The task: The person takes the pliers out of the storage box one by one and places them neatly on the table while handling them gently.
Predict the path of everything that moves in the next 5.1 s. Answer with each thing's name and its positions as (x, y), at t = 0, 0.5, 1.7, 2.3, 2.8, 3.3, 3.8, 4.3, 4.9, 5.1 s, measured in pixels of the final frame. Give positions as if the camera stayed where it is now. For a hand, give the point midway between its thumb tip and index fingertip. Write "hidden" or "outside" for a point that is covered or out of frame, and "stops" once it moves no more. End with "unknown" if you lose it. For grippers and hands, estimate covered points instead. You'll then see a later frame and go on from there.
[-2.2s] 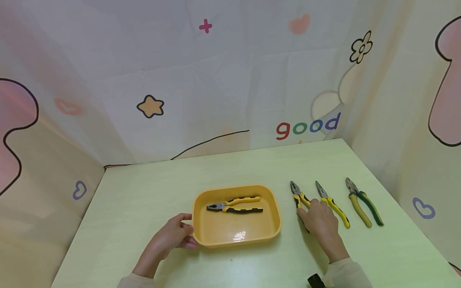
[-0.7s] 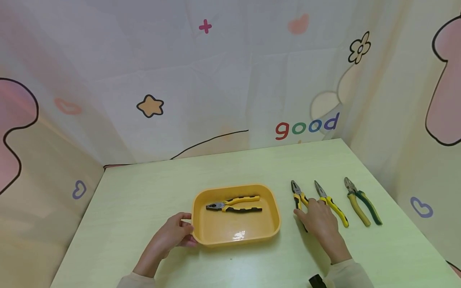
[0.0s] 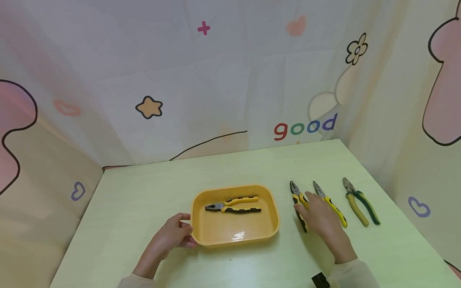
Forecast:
right hand: (299, 196) (300, 187) (308, 156) (304, 152) (290, 154) unknown

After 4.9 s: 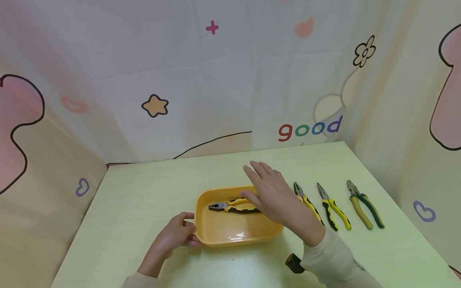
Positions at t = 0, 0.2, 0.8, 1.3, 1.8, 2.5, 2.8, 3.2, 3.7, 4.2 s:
right hand: (244, 178) (238, 181) (229, 192) (228, 197) (230, 201) (233, 203) (235, 204) (240, 204) (246, 214) (246, 218)

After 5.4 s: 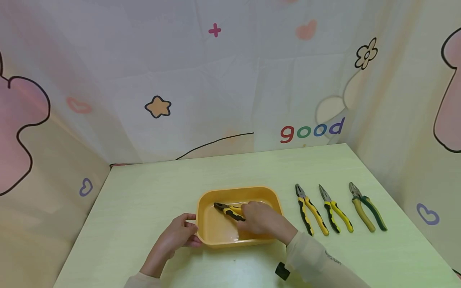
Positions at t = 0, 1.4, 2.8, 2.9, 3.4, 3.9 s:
yellow and black combination pliers: (236, 213) (237, 215) (232, 211) (232, 212) (232, 208) (233, 203)

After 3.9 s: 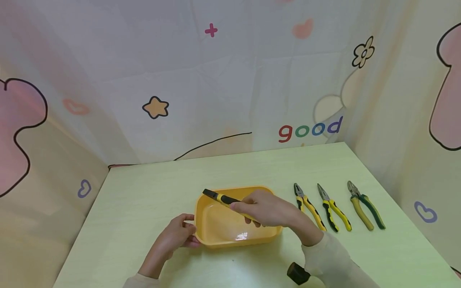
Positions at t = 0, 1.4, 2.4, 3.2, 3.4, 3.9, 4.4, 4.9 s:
yellow and black combination pliers: (231, 203) (237, 189) (243, 178) (240, 177) (240, 178) (242, 178) (245, 177) (249, 177)
right hand: (241, 210) (248, 198) (256, 189) (248, 185) (247, 184) (249, 185) (251, 185) (255, 183)

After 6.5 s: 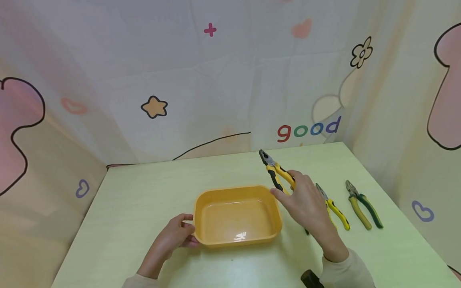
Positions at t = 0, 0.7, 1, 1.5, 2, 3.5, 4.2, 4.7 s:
yellow and black combination pliers: (279, 174) (290, 175) (293, 178) (295, 181) (295, 186) (289, 200) stops
right hand: (279, 179) (290, 179) (292, 181) (295, 183) (294, 188) (290, 199) (287, 201) (285, 202)

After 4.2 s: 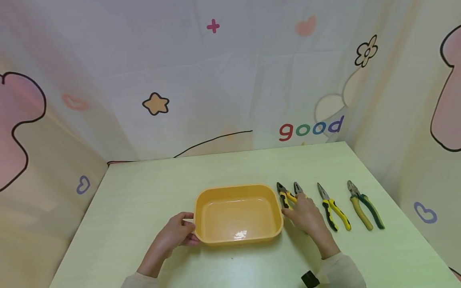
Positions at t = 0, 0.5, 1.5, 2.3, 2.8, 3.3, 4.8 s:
right hand: (288, 201) (287, 201) (288, 203) (290, 209) (290, 212) (288, 209) (283, 209)

